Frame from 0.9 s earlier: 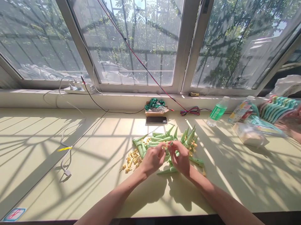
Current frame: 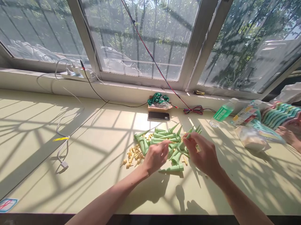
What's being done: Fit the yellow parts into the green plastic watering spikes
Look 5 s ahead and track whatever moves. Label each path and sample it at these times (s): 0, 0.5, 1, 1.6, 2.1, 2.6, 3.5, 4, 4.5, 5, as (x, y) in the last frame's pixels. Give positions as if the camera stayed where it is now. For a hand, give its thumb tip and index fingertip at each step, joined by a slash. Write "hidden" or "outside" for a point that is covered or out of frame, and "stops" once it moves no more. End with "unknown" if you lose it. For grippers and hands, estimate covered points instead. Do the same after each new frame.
green plastic watering spike: (188, 136) (206, 126) (199, 120) (193, 126) (190, 129) stops
left hand: (167, 147)/(172, 144) (167, 147)/(171, 145) (168, 148)/(172, 145) (167, 148)/(172, 147) (168, 149)/(173, 148) (168, 147)/(172, 146) (160, 139)/(164, 138) (162, 139)/(165, 137) (169, 143)/(169, 139) (172, 143)/(172, 140)
right hand: (186, 140)/(185, 143) (211, 118)/(209, 120) (204, 111)/(204, 115) (193, 117)/(196, 121) (189, 124)/(191, 127) (202, 116)/(202, 118) (174, 136)/(171, 139) (173, 136)/(171, 139) (170, 138)/(169, 137) (178, 141)/(174, 140)

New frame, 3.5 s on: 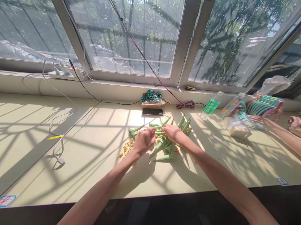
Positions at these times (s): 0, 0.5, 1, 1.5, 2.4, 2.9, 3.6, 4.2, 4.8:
green plastic watering spike: (159, 128) (158, 128) (161, 127) (159, 128) (154, 125) (155, 126) (144, 119) (146, 120) (146, 120)
left hand: (154, 134)/(157, 132) (155, 133)/(157, 131) (161, 136)/(161, 133) (163, 136)/(164, 133) (160, 130)/(157, 131) (159, 129)/(155, 132) (151, 120)/(145, 126) (153, 123)/(148, 128) (153, 123)/(147, 129)
right hand: (167, 130)/(165, 133) (166, 131)/(164, 133) (162, 131)/(161, 130) (169, 133)/(166, 132) (162, 137)/(161, 134) (160, 137)/(159, 134) (138, 164)/(139, 159) (141, 157)/(138, 160) (154, 148)/(152, 148)

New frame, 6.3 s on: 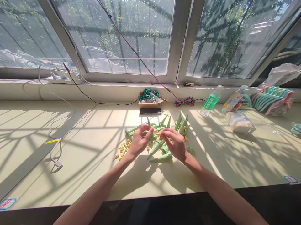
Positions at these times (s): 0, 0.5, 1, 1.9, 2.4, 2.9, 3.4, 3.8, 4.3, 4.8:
green plastic watering spike: (150, 127) (152, 127) (154, 129) (153, 128) (153, 128) (154, 128) (154, 128) (157, 131) (156, 131) (154, 128)
left hand: (154, 130)/(152, 131) (156, 132)/(153, 133) (157, 133)/(155, 133) (157, 132)/(155, 132) (157, 133)/(155, 133) (159, 135)/(156, 133) (159, 135)/(156, 133) (161, 140)/(159, 135) (160, 138)/(158, 134) (159, 133)/(155, 132)

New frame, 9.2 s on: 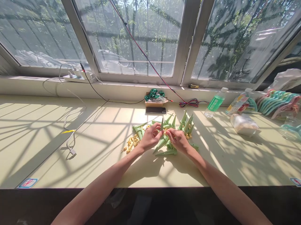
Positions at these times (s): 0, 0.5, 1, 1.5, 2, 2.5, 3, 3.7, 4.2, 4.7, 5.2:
right hand: (167, 132)/(167, 137) (166, 133)/(165, 131) (166, 134)/(163, 130) (166, 133)/(163, 130) (166, 133)/(164, 132) (167, 132)/(170, 138) (166, 133)/(164, 129) (166, 132)/(164, 131) (166, 132)/(167, 137) (165, 134)/(164, 129) (165, 133)/(164, 130)

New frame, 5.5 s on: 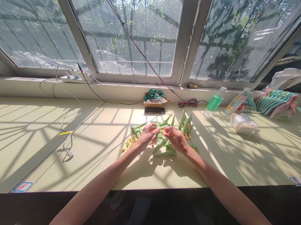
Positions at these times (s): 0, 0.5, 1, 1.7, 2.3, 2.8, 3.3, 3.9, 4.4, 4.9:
green plastic watering spike: (158, 126) (162, 126) (159, 125) (160, 126) (158, 125) (161, 126) (156, 128) (163, 128) (164, 127) (162, 132)
left hand: (162, 128)/(158, 130) (165, 131)/(162, 132) (162, 128)/(160, 130) (163, 129)/(161, 130) (161, 127)/(160, 127) (163, 132)/(162, 128) (160, 125)/(159, 134) (166, 132)/(160, 136) (165, 133)/(162, 130) (161, 127)/(164, 141)
right hand: (165, 134)/(164, 132) (166, 132)/(169, 140) (164, 134)/(163, 131) (166, 132)/(165, 135) (165, 133)/(164, 134) (167, 131)/(169, 137) (171, 128)/(170, 132) (170, 129)/(170, 134) (170, 128)/(170, 133) (169, 131)/(167, 132)

